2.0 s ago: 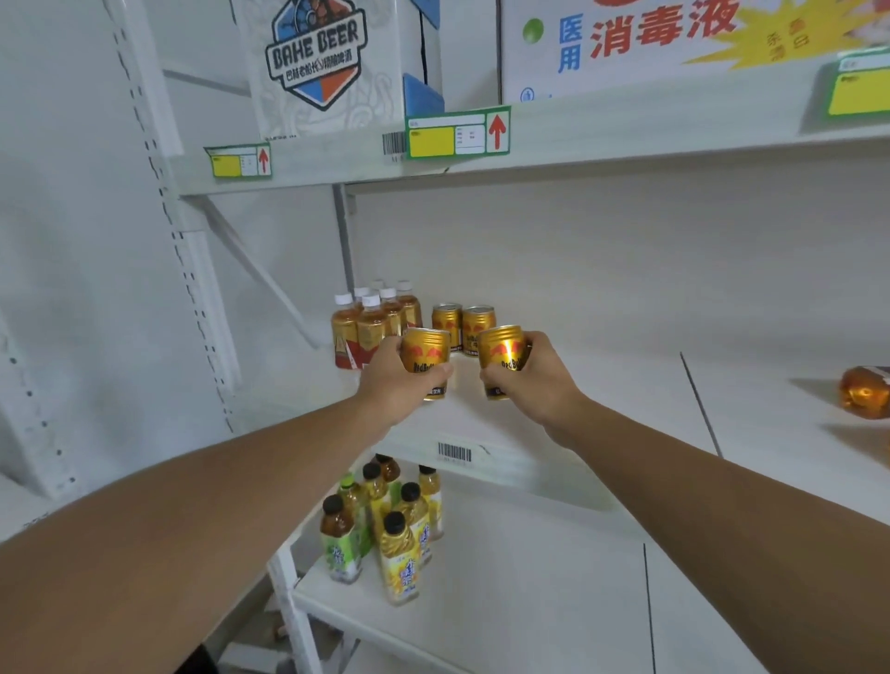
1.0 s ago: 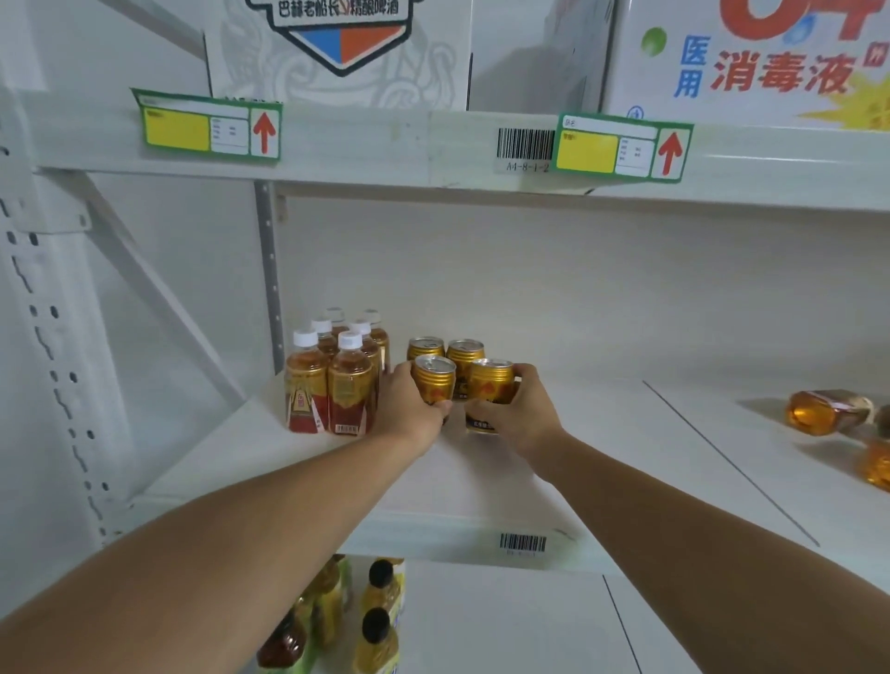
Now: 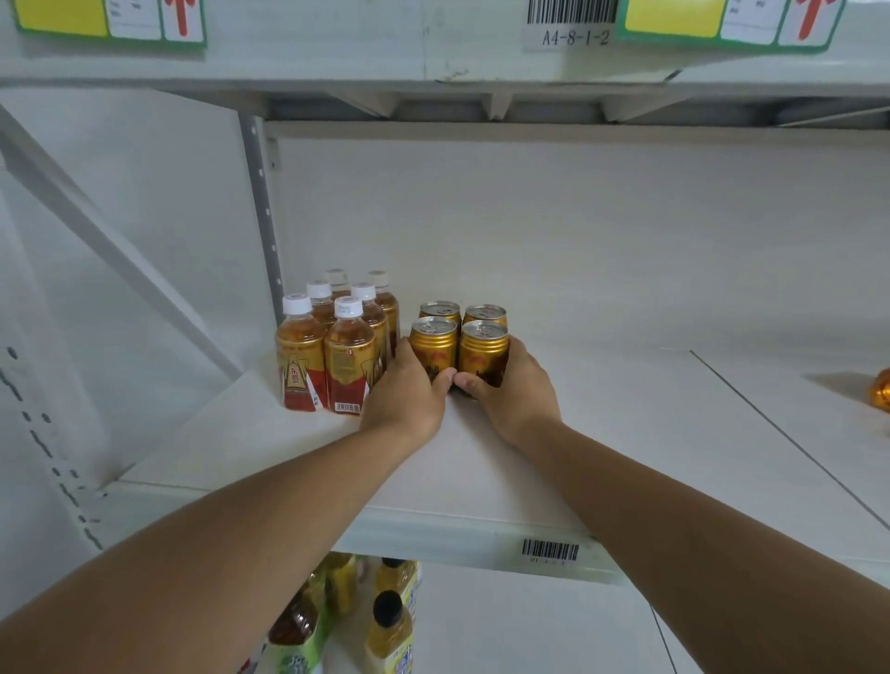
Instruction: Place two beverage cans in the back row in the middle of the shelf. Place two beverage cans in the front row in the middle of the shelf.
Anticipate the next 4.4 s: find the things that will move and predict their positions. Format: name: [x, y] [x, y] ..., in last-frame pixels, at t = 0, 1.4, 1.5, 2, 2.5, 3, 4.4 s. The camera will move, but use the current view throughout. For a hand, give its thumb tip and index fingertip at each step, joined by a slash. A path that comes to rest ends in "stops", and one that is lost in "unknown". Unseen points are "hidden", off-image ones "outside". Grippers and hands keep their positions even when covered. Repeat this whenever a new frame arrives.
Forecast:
left hand: [451, 364]/[415, 339] [439, 384]/[415, 348] [432, 393]/[418, 367] [598, 438]/[522, 386] [847, 479]/[716, 401] outside outside
right hand: [456, 371]/[491, 340] [483, 370]/[528, 340] [502, 384]/[541, 351] [667, 453]/[658, 406] outside/[880, 434] outside outside

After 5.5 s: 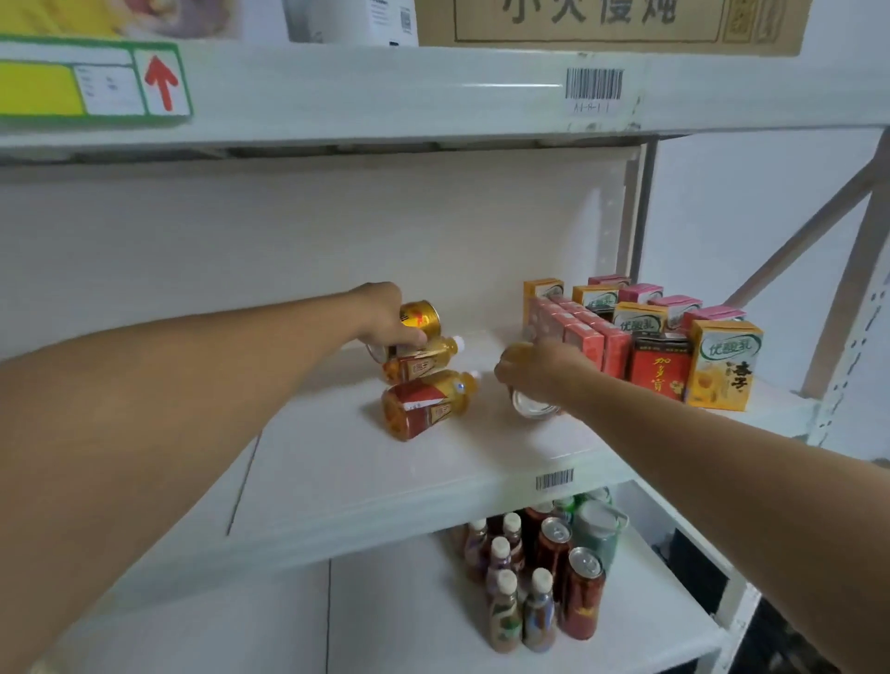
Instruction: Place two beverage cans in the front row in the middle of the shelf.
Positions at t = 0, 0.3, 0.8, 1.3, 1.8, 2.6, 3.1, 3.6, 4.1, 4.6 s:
gold beverage can: [409, 327] [210, 400] [5, 495] outside outside outside outside outside stops
gold beverage can: [531, 386] [416, 338] [136, 472] [11, 447] outside outside outside outside outside outside
left hand: [427, 337]/[391, 326] [242, 407]/[189, 407] [6, 511]/outside outside outside outside outside outside outside outside
right hand: [503, 366]/[512, 368] [385, 338]/[417, 341] [64, 489]/[139, 469] outside/[0, 439] outside outside outside outside outside outside/[81, 464]

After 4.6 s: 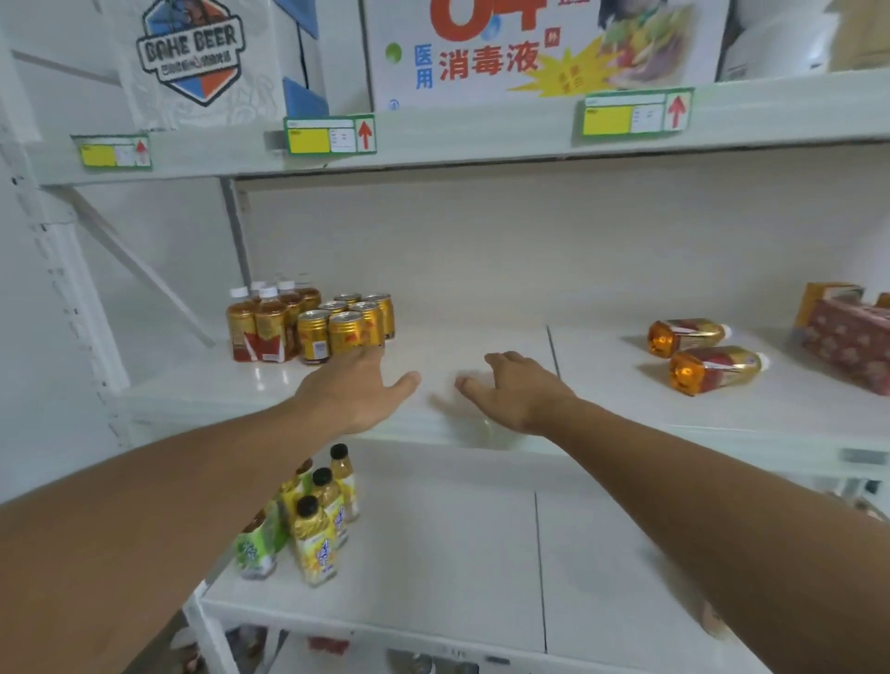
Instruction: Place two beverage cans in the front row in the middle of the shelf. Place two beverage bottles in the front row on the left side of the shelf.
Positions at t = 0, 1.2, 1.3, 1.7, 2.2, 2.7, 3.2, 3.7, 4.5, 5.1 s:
amber tea bottle with white cap: [686, 336] [686, 336] [686, 336] [706, 334] [612, 307] [413, 322] [272, 339] [204, 335] [237, 339] [239, 337]
amber tea bottle with white cap: [715, 368] [687, 377] [708, 382] [759, 359] [689, 322] [484, 319] [341, 333] [265, 337] stops
left hand: [421, 367]/[385, 343] [659, 326]/[638, 310] [666, 320]/[649, 302] [715, 348]/[690, 324] [634, 314]/[620, 309] [435, 321]/[415, 311] [279, 342]/[277, 330] [212, 338]/[200, 324] [228, 358]/[228, 340] [230, 355]/[230, 337]
right hand: [461, 374]/[489, 351] [687, 344]/[723, 347] [695, 334]/[726, 342] [761, 367]/[762, 347] [696, 315]/[694, 322] [481, 324]/[493, 296] [328, 340]/[343, 308] [254, 343]/[270, 308] [249, 347]/[278, 324] [250, 346]/[277, 328]

